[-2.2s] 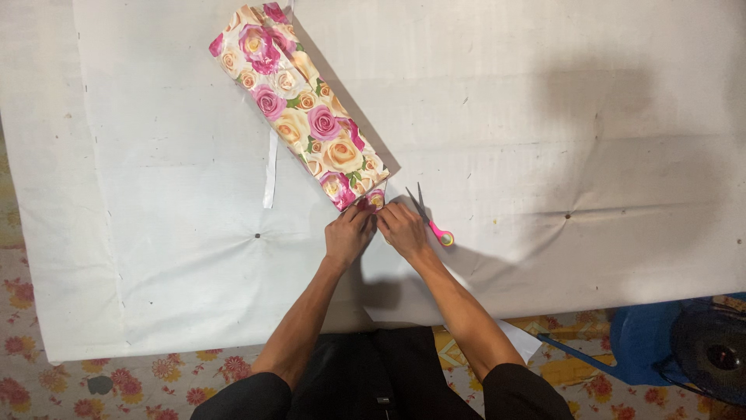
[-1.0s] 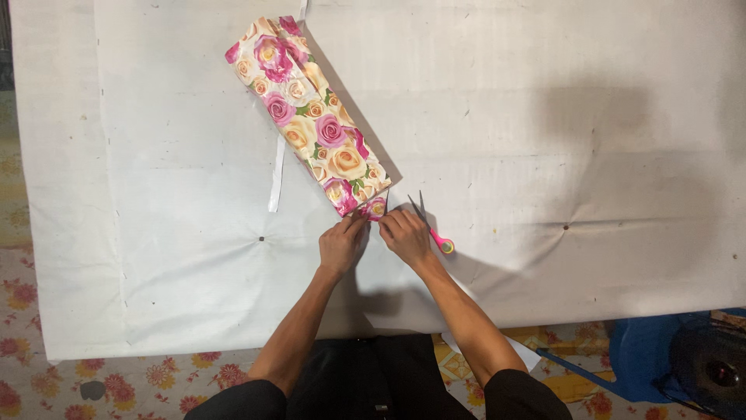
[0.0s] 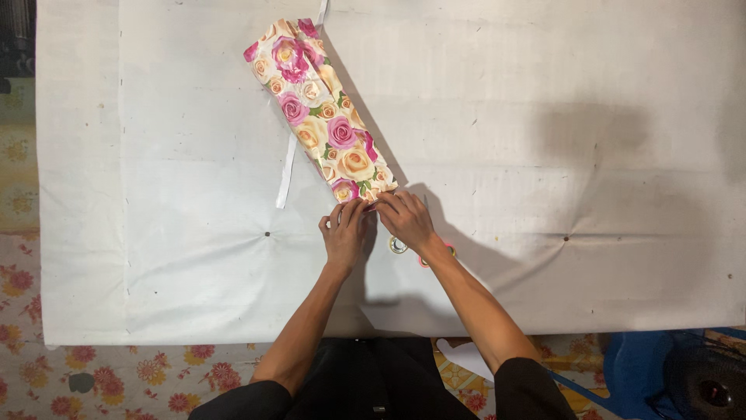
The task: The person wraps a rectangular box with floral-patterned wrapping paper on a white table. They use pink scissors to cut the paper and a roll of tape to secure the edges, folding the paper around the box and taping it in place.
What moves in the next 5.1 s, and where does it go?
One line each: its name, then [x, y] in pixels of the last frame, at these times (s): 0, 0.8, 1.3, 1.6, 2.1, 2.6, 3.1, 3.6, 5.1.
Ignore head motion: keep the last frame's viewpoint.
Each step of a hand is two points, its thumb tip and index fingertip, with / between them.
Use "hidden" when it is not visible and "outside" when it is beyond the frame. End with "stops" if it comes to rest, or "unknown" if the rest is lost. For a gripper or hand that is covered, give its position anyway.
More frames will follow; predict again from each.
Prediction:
box wrapped in floral paper: [323, 118] [336, 112] [334, 113] [332, 114] [330, 113] [332, 106] [330, 110] [330, 111] [340, 121]
left hand: [365, 222]/[363, 202] [353, 213]/[348, 203] [352, 211]/[348, 206] [350, 211]/[347, 206] [350, 206]/[348, 204] [355, 200]/[344, 198] [343, 215]/[346, 206] [342, 224]/[350, 204] [378, 239]/[376, 232]
right hand: [381, 213]/[380, 207] [359, 212]/[359, 207] [360, 205]/[360, 197] [360, 207]/[362, 196] [358, 205]/[362, 194] [359, 202]/[364, 192] [355, 203]/[363, 194] [356, 200]/[364, 192] [404, 239]/[410, 231]

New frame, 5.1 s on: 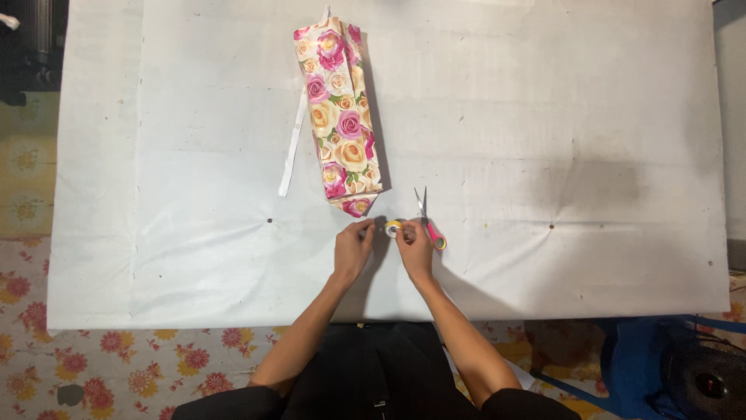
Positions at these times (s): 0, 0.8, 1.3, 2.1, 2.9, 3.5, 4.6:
small yellow tape roll: [394, 228] [390, 228] [388, 232] [390, 232] [397, 233] [375, 222] [380, 228]
right hand: [397, 229]/[403, 223] [391, 237]/[397, 228] [386, 240]/[393, 231] [391, 240]/[392, 231] [400, 236]/[402, 230] [417, 243]/[426, 229] [381, 228]/[380, 225]

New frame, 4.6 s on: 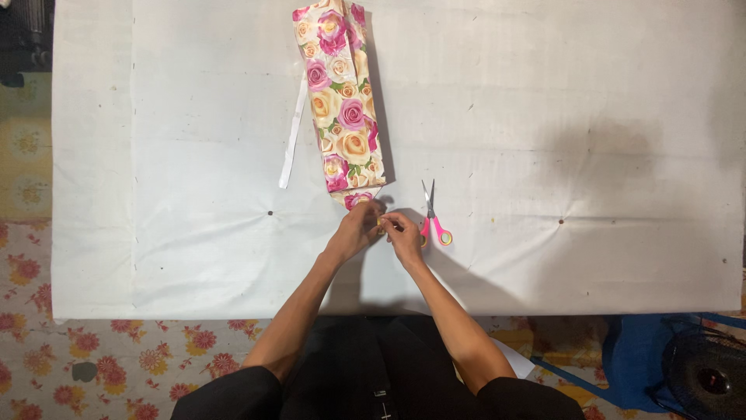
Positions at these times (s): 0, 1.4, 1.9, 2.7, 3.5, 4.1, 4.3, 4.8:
small yellow tape roll: [381, 225] [387, 219] [379, 215] [363, 208] stops
left hand: [383, 228]/[378, 208] [357, 206]/[347, 200] [353, 200]/[352, 190] [352, 198]/[351, 189] [352, 196]/[349, 189] [350, 199]/[348, 189] [349, 202]/[351, 190] [349, 202]/[353, 184]
right hand: [382, 220]/[381, 217] [388, 211]/[388, 212] [382, 208]/[382, 208] [362, 197]/[363, 200] [362, 193]/[361, 196] stops

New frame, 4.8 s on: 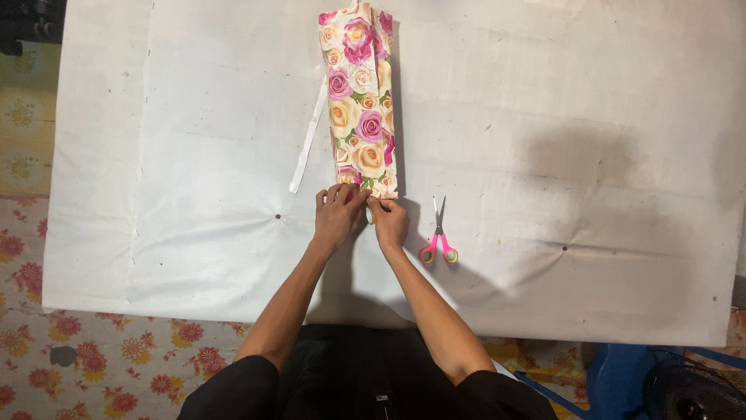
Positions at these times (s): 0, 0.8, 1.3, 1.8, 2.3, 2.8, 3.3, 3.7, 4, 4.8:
pink scissors: [439, 233] [439, 233] [439, 233] [439, 233] [439, 233] [439, 233] [435, 232] [425, 233] [427, 235] [414, 231]
left hand: [361, 208]/[367, 190] [370, 194]/[367, 189] [359, 211]/[358, 206] [361, 199]/[363, 205] [359, 199]/[362, 206] [367, 214]/[363, 203] [365, 214]/[363, 206] [366, 214]/[362, 209] [365, 215]/[362, 209] [364, 219]/[357, 202]
right hand: [370, 198]/[374, 204] [374, 204]/[375, 203] [376, 206]/[376, 200] [376, 208]/[379, 198] [373, 208]/[378, 201] [380, 212]/[381, 205] [426, 248]/[435, 233] [421, 251]/[430, 231] [423, 248]/[433, 228] [435, 228]/[415, 214]

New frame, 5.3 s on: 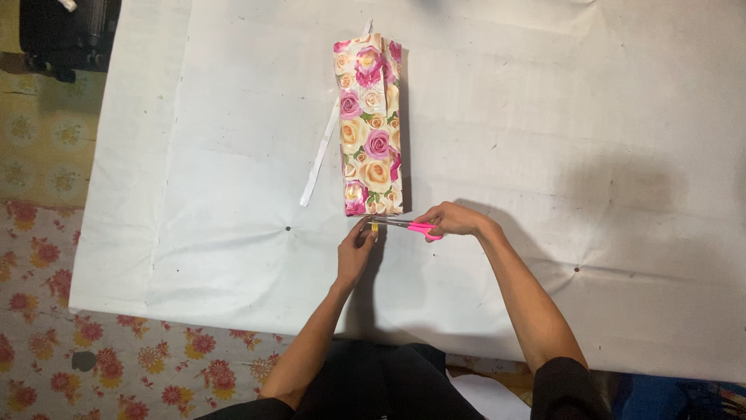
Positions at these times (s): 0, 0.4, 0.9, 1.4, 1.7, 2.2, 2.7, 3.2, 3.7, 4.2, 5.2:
box wrapped in floral paper: [369, 128] [369, 128] [369, 128] [369, 128] [369, 128] [371, 127] [372, 126] [371, 126] [374, 125] [386, 133] [380, 149]
pink scissors: [411, 225] [415, 227] [417, 239] [425, 247] [433, 261] stops
small yellow tape roll: [374, 228] [375, 228] [367, 234] [380, 244] [387, 252] stops
left hand: [375, 233]/[367, 216] [376, 235]/[367, 218] [365, 240]/[364, 231] [374, 246]/[379, 238] [371, 238]/[377, 228] [367, 228]/[368, 215] [366, 228]/[368, 213] [365, 227]/[369, 215] [352, 223]/[347, 213] [351, 219]/[347, 211] [374, 198]/[347, 178]
right hand: [435, 235]/[414, 226] [437, 232]/[416, 226] [432, 250]/[420, 237] [435, 253]/[429, 242] [402, 231]/[410, 226] [378, 220]/[387, 206] [377, 217]/[387, 205] [377, 216]/[387, 206] [400, 206]/[407, 195] [401, 213]/[407, 209] [395, 190]/[408, 174]

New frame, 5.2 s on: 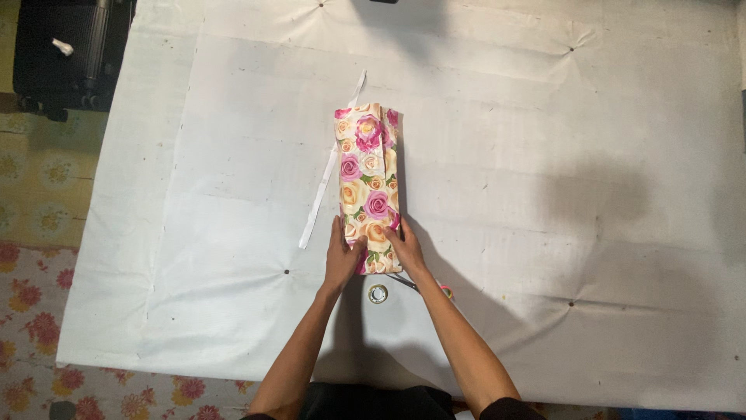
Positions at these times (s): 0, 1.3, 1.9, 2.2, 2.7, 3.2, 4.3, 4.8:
box wrapped in floral paper: [368, 189] [382, 187] [388, 239] [394, 255] [393, 267] [396, 275] [387, 271] [397, 276]
left hand: [363, 238]/[336, 218] [364, 232]/[344, 206] [369, 268]/[341, 231] [377, 280]/[354, 242] [380, 291]/[355, 252] [381, 297]/[371, 275] [377, 294]/[365, 276] [379, 295]/[369, 265]
right hand: [384, 229]/[395, 212] [397, 228]/[416, 202] [399, 263]/[423, 236] [397, 277]/[417, 248] [400, 284]/[419, 258] [404, 294]/[416, 273] [403, 289]/[413, 269] [416, 309]/[449, 292]

